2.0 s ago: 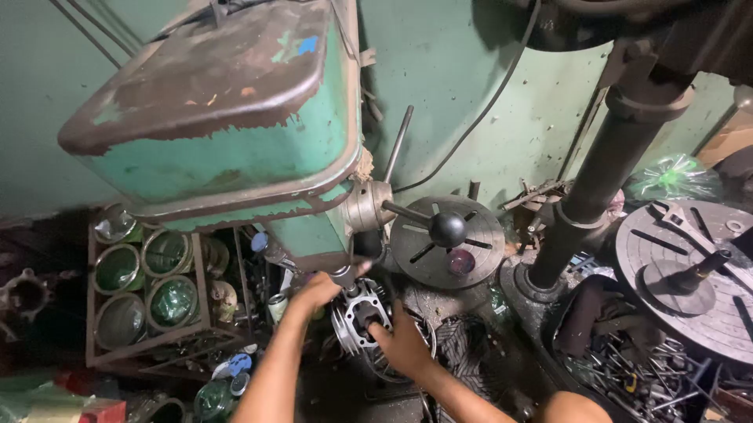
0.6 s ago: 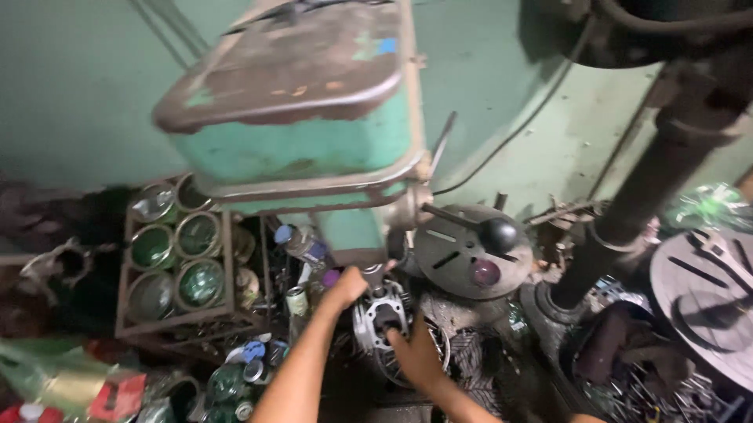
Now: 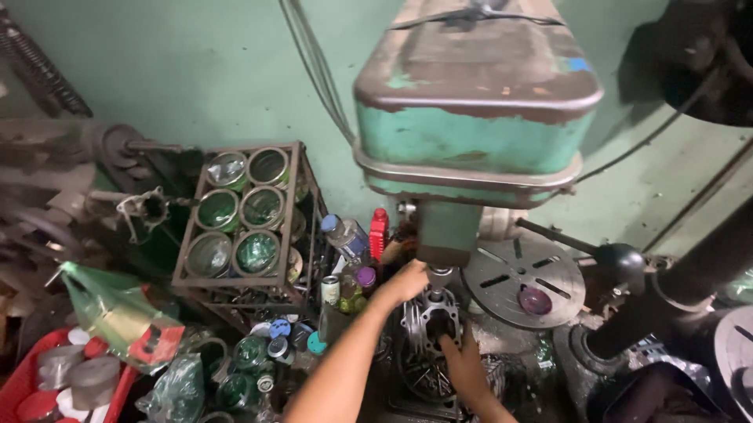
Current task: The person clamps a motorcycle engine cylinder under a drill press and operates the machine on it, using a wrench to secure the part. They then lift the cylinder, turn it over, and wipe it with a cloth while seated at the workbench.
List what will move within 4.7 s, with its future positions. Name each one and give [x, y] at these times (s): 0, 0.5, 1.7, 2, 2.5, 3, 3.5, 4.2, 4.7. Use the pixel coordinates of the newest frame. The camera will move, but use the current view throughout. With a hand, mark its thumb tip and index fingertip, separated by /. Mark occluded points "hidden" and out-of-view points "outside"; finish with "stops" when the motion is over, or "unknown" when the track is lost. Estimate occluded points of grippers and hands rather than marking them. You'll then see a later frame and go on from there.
left hand: [441, 271]/[445, 260] [440, 277]/[442, 267] [435, 273]/[437, 271] [434, 276]/[437, 276] [432, 274]/[435, 277] [432, 277]/[437, 280] [442, 278]/[440, 278] [430, 272]/[439, 278] [439, 282]/[436, 283]
right hand: [445, 336]/[465, 317] [451, 332]/[462, 311] [445, 330]/[453, 309] [446, 333]/[453, 313] [445, 334]/[456, 316] [441, 339]/[457, 320] [441, 335]/[460, 315] [436, 340]/[452, 320] [439, 336]/[449, 320]

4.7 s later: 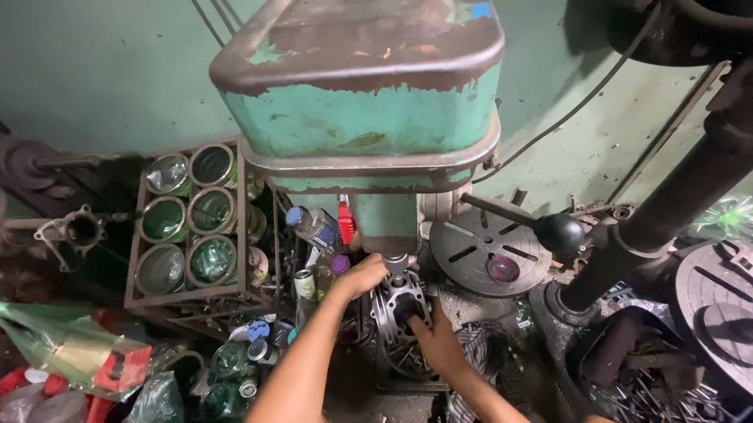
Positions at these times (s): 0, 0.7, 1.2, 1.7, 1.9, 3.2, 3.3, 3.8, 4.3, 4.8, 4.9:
left hand: [407, 261]/[407, 262] [406, 257]/[408, 259] [396, 252]/[396, 247] [402, 255]/[409, 253] [399, 253]/[402, 250] [399, 257]/[396, 253] [406, 261]/[400, 265] [400, 255]/[396, 246] [408, 260]/[396, 253] [409, 257]/[399, 244] [412, 259]/[394, 260]

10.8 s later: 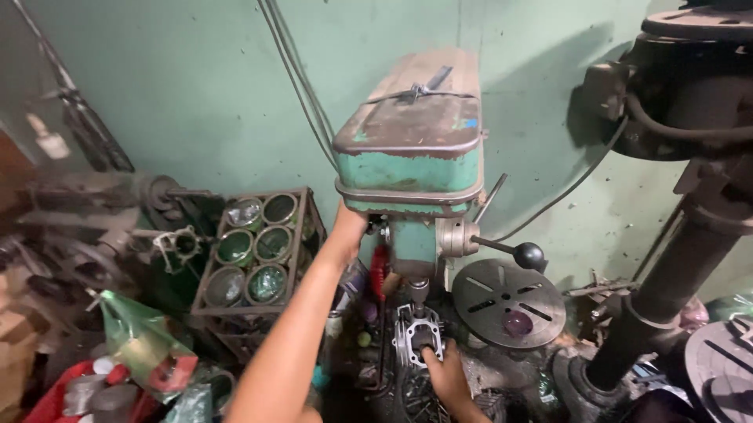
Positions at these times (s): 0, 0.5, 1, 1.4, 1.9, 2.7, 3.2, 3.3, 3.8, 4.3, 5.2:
finned aluminium engine cylinder: [418, 335] [416, 334] [419, 343] [422, 344] [425, 342] [441, 343] [444, 333] [437, 348] [428, 341] [421, 373] [442, 353]
long steel combination wrench: hidden hidden hidden [632, 396] outside [391, 380] [366, 346] [368, 365] [332, 352] [437, 358] hidden
left hand: [372, 186]/[381, 184] [362, 214]/[371, 213] [396, 315]/[422, 325] [395, 316]/[421, 320] [392, 318]/[416, 319] [427, 354]/[430, 362] [415, 358]/[414, 333] [409, 353]/[409, 330] [404, 330]/[424, 340] [405, 336]/[425, 347] [416, 344]/[435, 345]
right hand: [426, 348]/[442, 338] [425, 345]/[442, 334] [444, 354]/[466, 338] [639, 354]/[601, 351] [531, 389]/[499, 391] [384, 355]/[386, 355] [378, 347]/[376, 334] [368, 345]/[377, 353] [318, 357]/[332, 361] [435, 358]/[429, 342] [449, 365]/[441, 381]

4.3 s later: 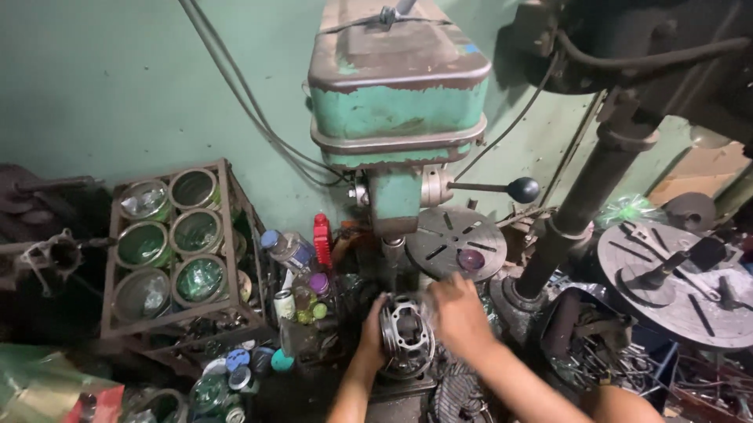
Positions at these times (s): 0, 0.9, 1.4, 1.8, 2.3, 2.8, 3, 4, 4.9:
finned aluminium engine cylinder: [406, 327] [422, 303] [405, 301] [406, 302] [404, 298] [406, 297] [406, 299] [402, 299] [406, 309]
long steel combination wrench: [431, 308] hidden hidden [580, 386] [580, 386] [580, 386] [580, 386] [414, 329] [446, 268]
left hand: [384, 296]/[404, 302] [397, 301]/[412, 298] [373, 282]/[388, 286] [376, 280]/[393, 285] [374, 279]/[389, 284] [376, 276]/[391, 280] [375, 277]/[390, 282] [372, 279]/[385, 289] [380, 281]/[398, 289]
right hand: [431, 309]/[422, 295] [432, 313]/[426, 329] [418, 328]/[420, 335] [421, 325]/[418, 316] [420, 324]/[416, 314] [420, 324]/[420, 305] [424, 326]/[425, 305] [400, 345]/[402, 337] [473, 251]/[458, 251]

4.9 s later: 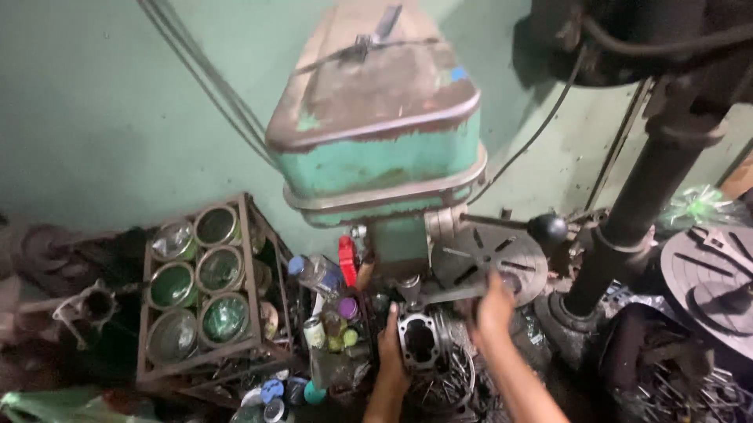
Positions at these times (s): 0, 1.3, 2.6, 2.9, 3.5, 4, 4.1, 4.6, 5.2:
left hand: [393, 308]/[414, 316] [336, 229]/[309, 227] [423, 282]/[410, 279] [422, 280]/[408, 277] [424, 279]/[405, 274] [425, 279]/[409, 278] [425, 278]/[415, 278] [422, 279]/[411, 282] [423, 278]/[401, 276]
right hand: [494, 271]/[477, 272] [432, 328]/[427, 313] [430, 322]/[432, 327] [431, 322]/[431, 322] [432, 322]/[436, 320] [431, 322]/[430, 324] [429, 322]/[431, 322] [430, 319]/[428, 322] [431, 319]/[427, 316]

